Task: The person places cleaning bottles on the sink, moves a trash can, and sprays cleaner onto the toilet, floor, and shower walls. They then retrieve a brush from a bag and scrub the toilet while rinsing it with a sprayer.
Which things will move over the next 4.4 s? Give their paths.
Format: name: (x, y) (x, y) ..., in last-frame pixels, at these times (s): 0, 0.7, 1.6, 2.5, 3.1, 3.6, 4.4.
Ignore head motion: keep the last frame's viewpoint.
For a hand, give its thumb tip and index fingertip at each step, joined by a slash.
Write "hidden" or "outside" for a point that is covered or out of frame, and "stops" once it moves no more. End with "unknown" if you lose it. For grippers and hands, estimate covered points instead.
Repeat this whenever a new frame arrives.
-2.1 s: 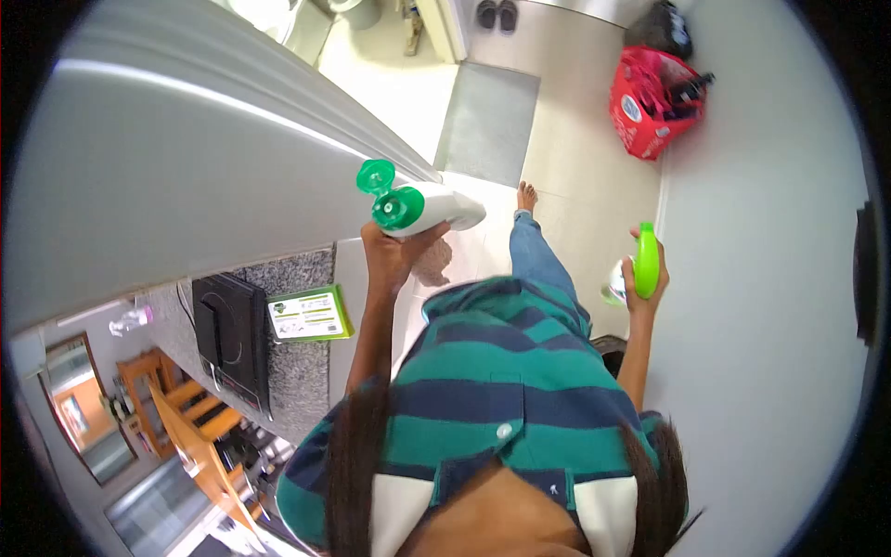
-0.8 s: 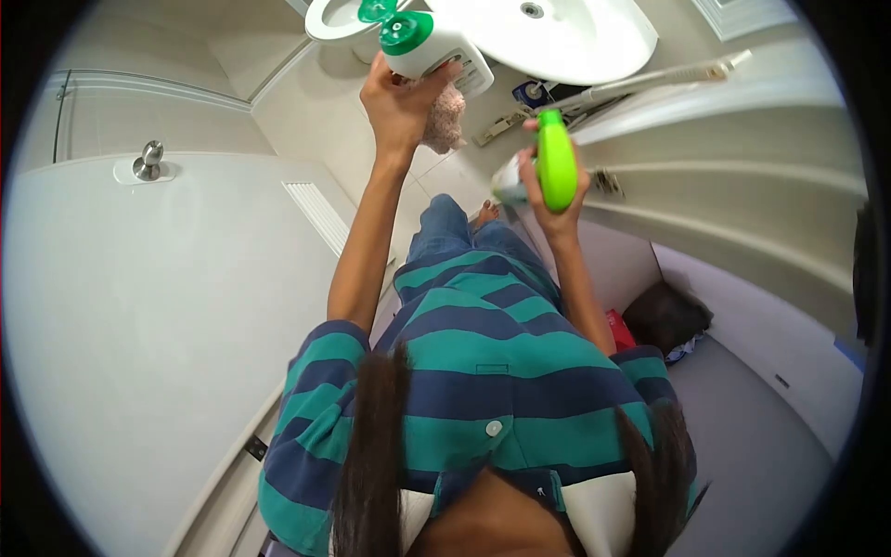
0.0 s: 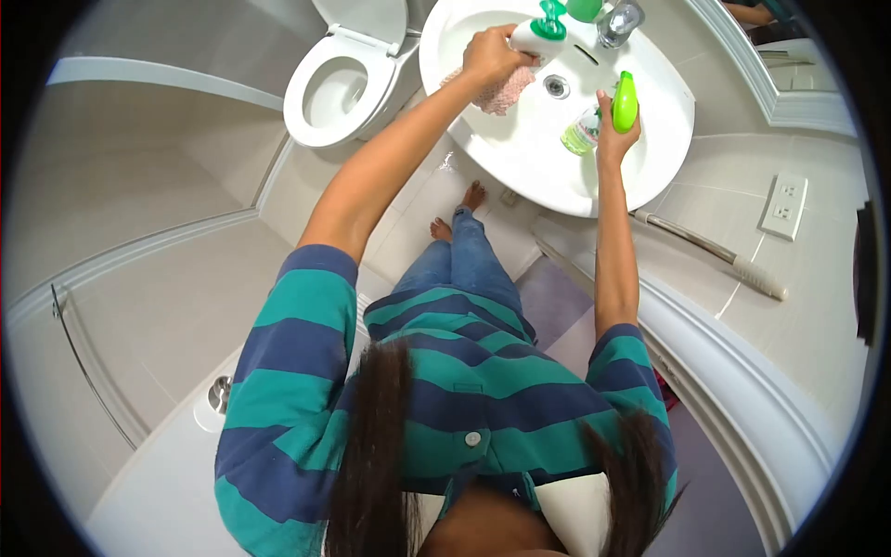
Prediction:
green spray bottle: (599, 123) (578, 91) stops
white bottle with green flip cap: (537, 39) (555, 57) stops
small gray trash can with white rim: hidden hidden (477, 81) (483, 84) (488, 83) (483, 199) (557, 313)
left hand: (536, 65)/(529, 43) (542, 87)/(504, 56) (380, 311)/(373, 305) (376, 352)/(373, 350) (380, 348)/(379, 345) (382, 353)/(381, 351) (376, 347)/(373, 344)
right hand: (600, 94)/(618, 91) (579, 133)/(619, 132) (476, 98)/(482, 88) (484, 101)/(489, 108) (493, 101)/(501, 105) (496, 228)/(506, 220) (557, 340)/(564, 335)

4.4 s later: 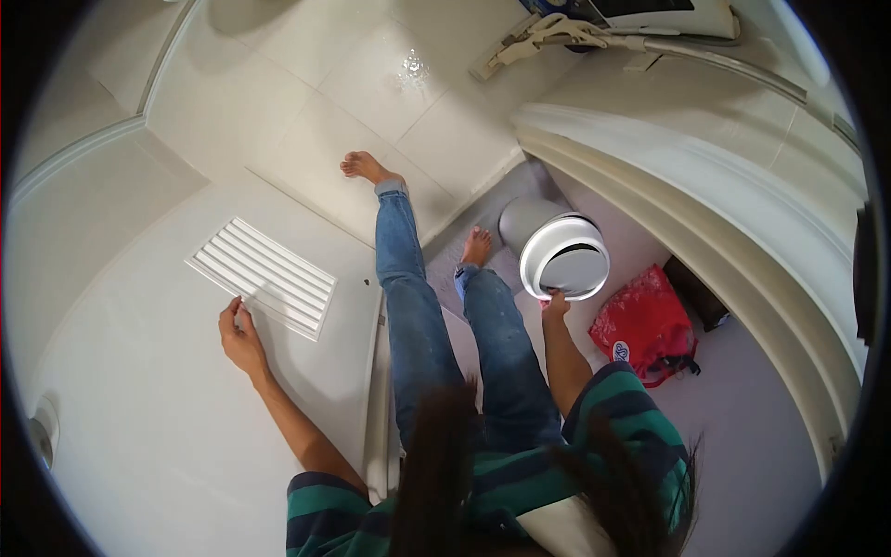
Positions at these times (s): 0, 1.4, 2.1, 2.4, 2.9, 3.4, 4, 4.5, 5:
left hand: (240, 308)/(238, 302) (250, 307)/(248, 300) (251, 306)/(249, 300) (251, 309)/(246, 303) (206, 282)/(212, 271) unknown
right hand: (549, 290)/(558, 284) (560, 282)/(555, 283) (560, 289)/(553, 293) (527, 291)/(529, 286) unknown

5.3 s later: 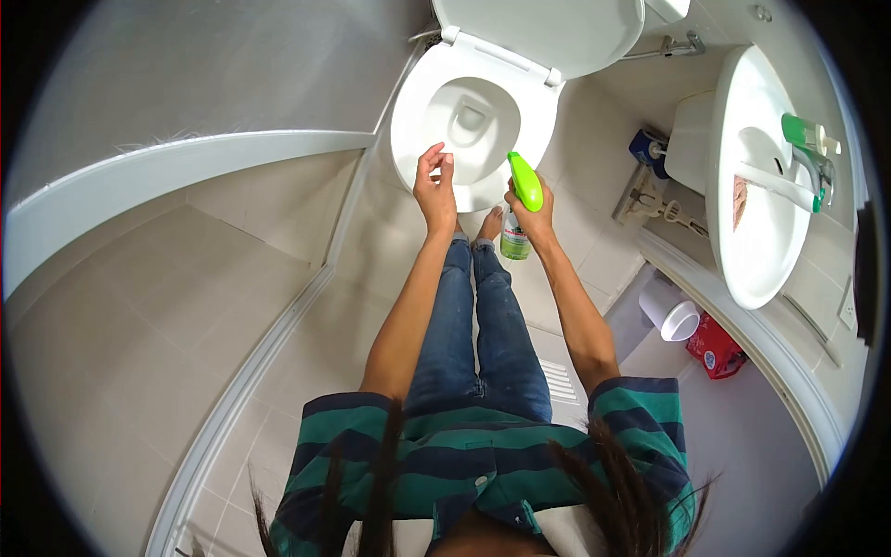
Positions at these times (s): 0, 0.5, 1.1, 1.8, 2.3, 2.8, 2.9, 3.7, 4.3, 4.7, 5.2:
green spray bottle: (519, 212) (526, 209) (546, 223) (537, 212) (519, 219) (536, 243) (542, 251) (545, 266) (526, 237) (521, 235) (518, 205)
left hand: (450, 156)/(443, 146) (507, 167)/(508, 156) (538, 182)/(535, 185) (373, 165)/(359, 165) (433, 196)/(421, 188) (519, 230)/(521, 208) (536, 252)/(539, 229) (549, 253)/(542, 242) (428, 221)/(409, 215) (428, 231)/(413, 220) (422, 217)/(410, 211)
right hand: (510, 194)/(513, 178) (516, 212)/(510, 183) (534, 229)/(533, 194) (525, 204)/(530, 188) (508, 207)/(509, 191) (523, 244)/(516, 214) (526, 247)/(524, 223) (529, 247)/(534, 227) (514, 226)/(516, 208) (506, 223)/(509, 205) (505, 193)/(505, 176)

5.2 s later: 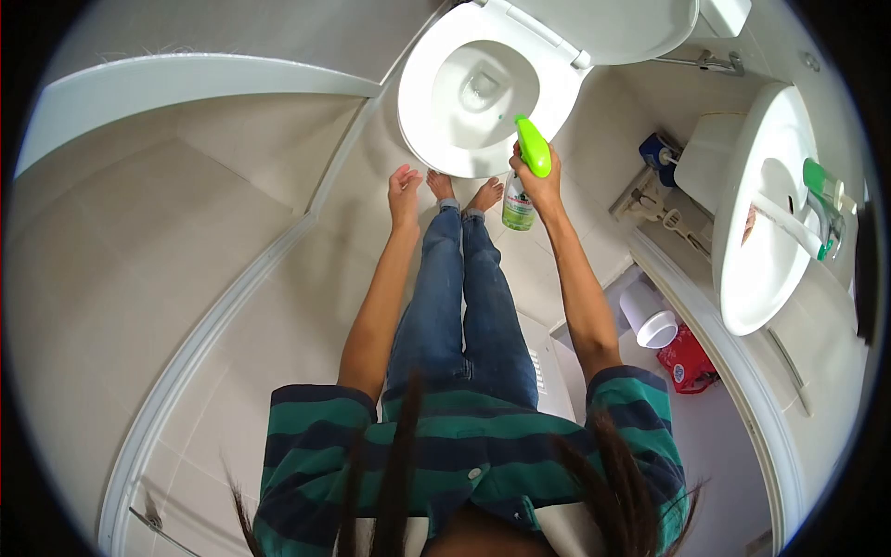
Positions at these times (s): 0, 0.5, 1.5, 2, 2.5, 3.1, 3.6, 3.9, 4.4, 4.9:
green spray bottle: (525, 178) (541, 144) (580, 172) (625, 208) (542, 143) (442, 135) (447, 219) (518, 233) (620, 196) (598, 273)
white toilet seat: (486, 91) (486, 91) (487, 93) (519, 68) (483, 96) stops
left hand: (420, 174)/(408, 166) (437, 152)/(427, 157) (426, 164)/(425, 168) (479, 105)/(465, 106) (435, 183)/(425, 174) (393, 155)/(402, 143) (295, 215)/(296, 209) (337, 190)/(340, 183) (408, 191)/(410, 183) (464, 181)/(462, 175)
right hand: (514, 163)/(517, 145) (533, 121)/(536, 108) (577, 151)/(580, 141) (618, 202)/(628, 180) (528, 115)/(533, 105) (425, 101)/(427, 91) (437, 191)/(447, 179) (525, 213)/(540, 199) (635, 172)/(639, 166) (615, 261)/(618, 259)

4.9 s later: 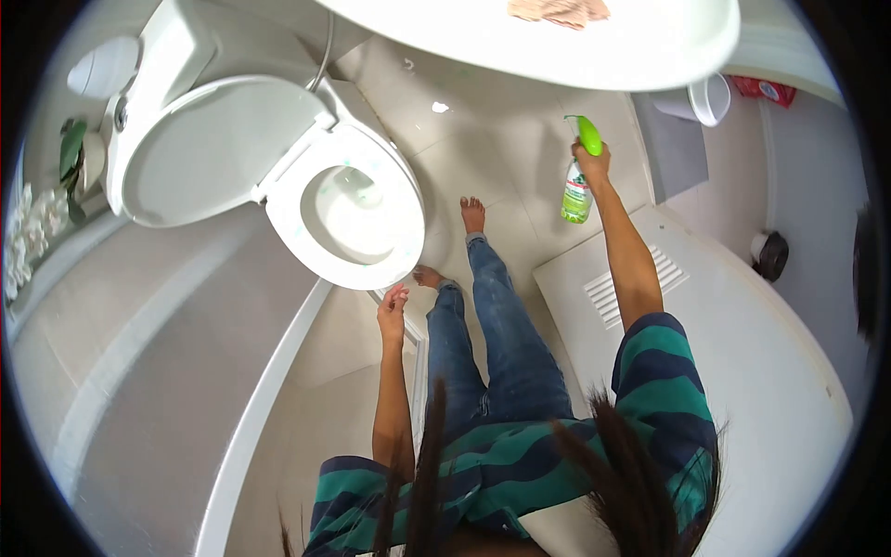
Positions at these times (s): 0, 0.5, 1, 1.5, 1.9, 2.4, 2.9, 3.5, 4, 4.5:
green spray bottle: (579, 177) (585, 265) (535, 374) (526, 405) (555, 390) (621, 333) (573, 351) (560, 358) (469, 367) (330, 437)
white door with vent and round knob: (738, 376) (738, 376) (738, 376) (677, 483) (687, 390) (741, 167) (767, 184) (744, 434) stops
left hand: (403, 292)/(402, 283) (413, 298)/(409, 282) (601, 519)/(634, 506) (616, 478)/(642, 499) (711, 413)/(736, 471) unknown
right hand: (576, 149)/(577, 140) (600, 242)/(604, 234) (541, 366)/(561, 361) (545, 393)/(561, 394) (580, 379)/(584, 378) (643, 321)/(645, 319) (592, 339)/(594, 338) (565, 340)/(577, 335) (444, 357)/(438, 341) (326, 437)/(305, 435)

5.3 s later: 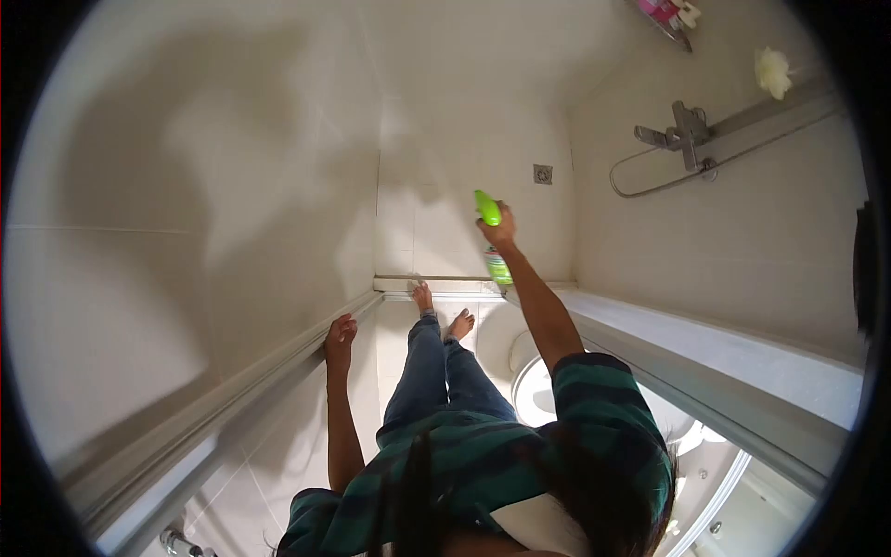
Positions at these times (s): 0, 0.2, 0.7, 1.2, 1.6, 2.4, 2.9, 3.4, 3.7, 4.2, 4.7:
green spray bottle: (494, 245) (436, 228) (422, 210) (486, 90) (551, 110) (445, 170) (409, 195) (420, 266) (483, 342) (566, 406) (629, 428)
left hand: (355, 327)/(347, 313) (356, 330)/(344, 315) (361, 339)/(349, 324) (360, 331)/(353, 319) (355, 334)/(350, 326) (461, 138)/(457, 127) (432, 180)/(419, 167) (441, 258)/(436, 238) (501, 345)/(501, 328) (565, 418)/(572, 402) (589, 415)/(614, 386)
right hand: (476, 221)/(487, 203) (412, 215)/(419, 192) (392, 197)/(396, 179) (466, 59)/(475, 55) (543, 74)/(548, 74) (445, 198)/(485, 165) (526, 385)/(530, 382) (519, 429)/(524, 423) (504, 413)/(527, 399) (553, 419)/(574, 422) (651, 422)/(651, 423)

